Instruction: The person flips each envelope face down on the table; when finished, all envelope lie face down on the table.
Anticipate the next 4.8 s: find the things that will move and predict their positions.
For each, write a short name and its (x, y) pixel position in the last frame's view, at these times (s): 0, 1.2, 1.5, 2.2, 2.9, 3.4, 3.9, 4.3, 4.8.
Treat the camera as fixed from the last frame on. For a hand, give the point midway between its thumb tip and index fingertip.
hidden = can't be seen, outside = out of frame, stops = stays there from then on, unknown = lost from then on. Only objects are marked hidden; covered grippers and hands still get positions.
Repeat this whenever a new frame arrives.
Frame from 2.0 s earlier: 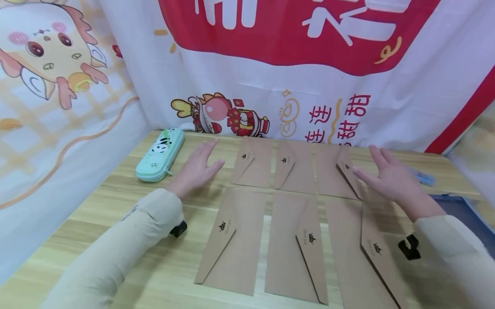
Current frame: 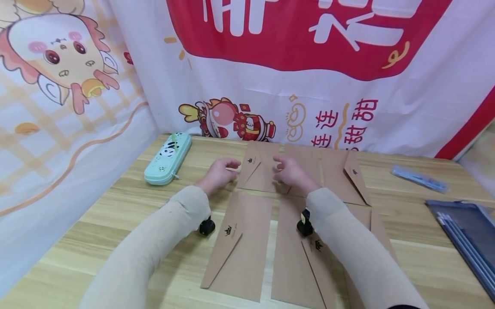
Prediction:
brown paper envelope: (259, 167) (257, 166) (251, 162) (246, 154) (253, 148) (255, 144) (255, 143) (257, 145) (252, 140)
left hand: (235, 169) (236, 170) (230, 166) (233, 151) (249, 147) (251, 147) (252, 146) (255, 142) (239, 150)
right hand: (270, 168) (266, 172) (261, 173) (246, 173) (247, 166) (246, 166) (248, 168) (255, 166) (268, 160)

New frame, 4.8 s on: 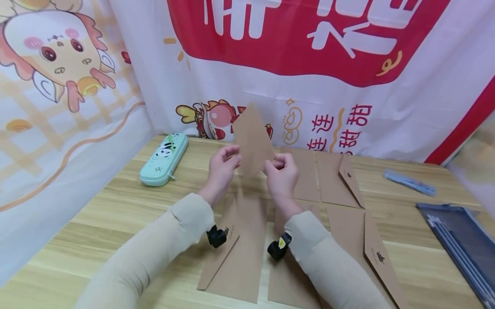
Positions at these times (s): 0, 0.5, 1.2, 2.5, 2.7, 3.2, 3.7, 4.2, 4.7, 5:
brown paper envelope: (253, 142) (265, 137) (257, 151) (252, 164) stops
left hand: (238, 152) (239, 160) (232, 168) (232, 163) (248, 160) (273, 163) (281, 173) (279, 179) stops
right hand: (266, 161) (271, 165) (265, 166) (273, 172) (285, 167) (309, 169) (315, 178) (311, 184) stops

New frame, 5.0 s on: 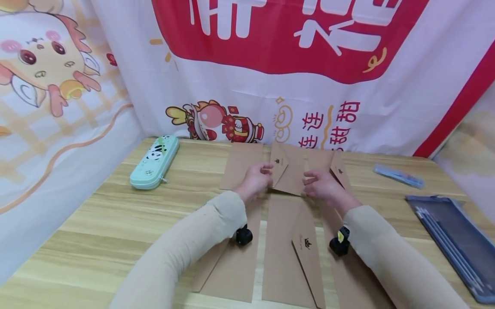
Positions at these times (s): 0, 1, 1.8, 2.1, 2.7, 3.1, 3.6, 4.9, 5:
brown paper envelope: (288, 169) (260, 160) (268, 165) (270, 164) (271, 161) (272, 147) (286, 135) (288, 164) (287, 166)
left hand: (269, 175) (254, 158) (268, 155) (269, 154) (271, 154) (276, 153) (261, 159) (267, 177) (267, 179)
right hand: (300, 182) (267, 181) (265, 172) (264, 170) (268, 171) (283, 163) (298, 161) (301, 176) (300, 178)

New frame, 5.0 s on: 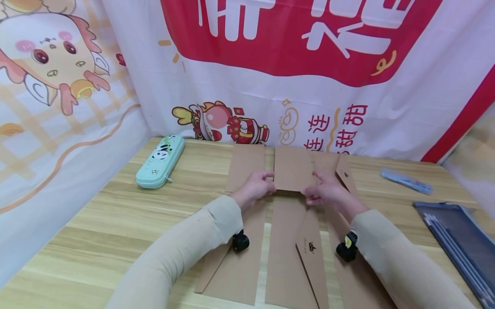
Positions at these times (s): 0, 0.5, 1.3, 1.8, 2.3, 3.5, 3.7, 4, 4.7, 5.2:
brown paper envelope: (333, 168) (333, 168) (333, 168) (333, 168) (333, 168) (324, 174) (320, 170) (315, 167) (319, 167) (320, 167)
left hand: (272, 180) (268, 183) (289, 169) (312, 174) (318, 185) (310, 180) (307, 176) (308, 169) (324, 165) (324, 163)
right hand: (305, 180) (301, 184) (329, 171) (359, 170) (362, 183) (337, 187) (330, 187) (323, 187) (318, 175) (321, 174)

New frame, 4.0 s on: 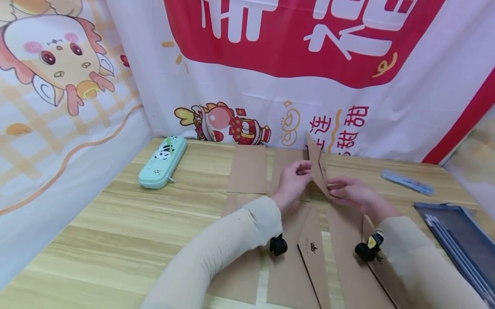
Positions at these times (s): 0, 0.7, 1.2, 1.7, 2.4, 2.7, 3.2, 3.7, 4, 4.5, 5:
brown paper envelope: (318, 167) (322, 167) (322, 167) (325, 162) (332, 147) (337, 150) (338, 147) (337, 166) (337, 173) (337, 177) (334, 180)
left hand: (309, 170) (326, 166) (325, 163) (320, 168) (310, 173) (313, 173) (315, 170) (316, 183) (315, 187) (315, 190) (316, 182)
right hand: (324, 187) (320, 176) (323, 175) (337, 171) (353, 167) (356, 171) (353, 167) (355, 182) (355, 190) (353, 194) (359, 193)

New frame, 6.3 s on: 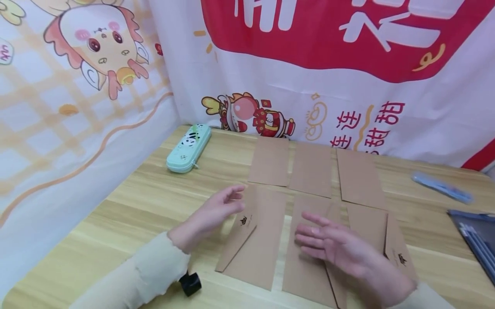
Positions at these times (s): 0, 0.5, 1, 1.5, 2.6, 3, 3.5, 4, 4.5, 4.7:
brown paper envelope: (254, 235) (254, 235) (246, 231) (232, 221) (253, 212) (254, 210) (253, 209) (255, 205) (264, 194) (263, 186)
left hand: (241, 197) (229, 211) (224, 210) (211, 200) (252, 189) (250, 188) (247, 187) (250, 189) (246, 182) (230, 179)
right hand: (304, 220) (282, 222) (271, 221) (250, 219) (265, 196) (245, 201) (241, 203) (248, 204) (274, 194) (279, 192)

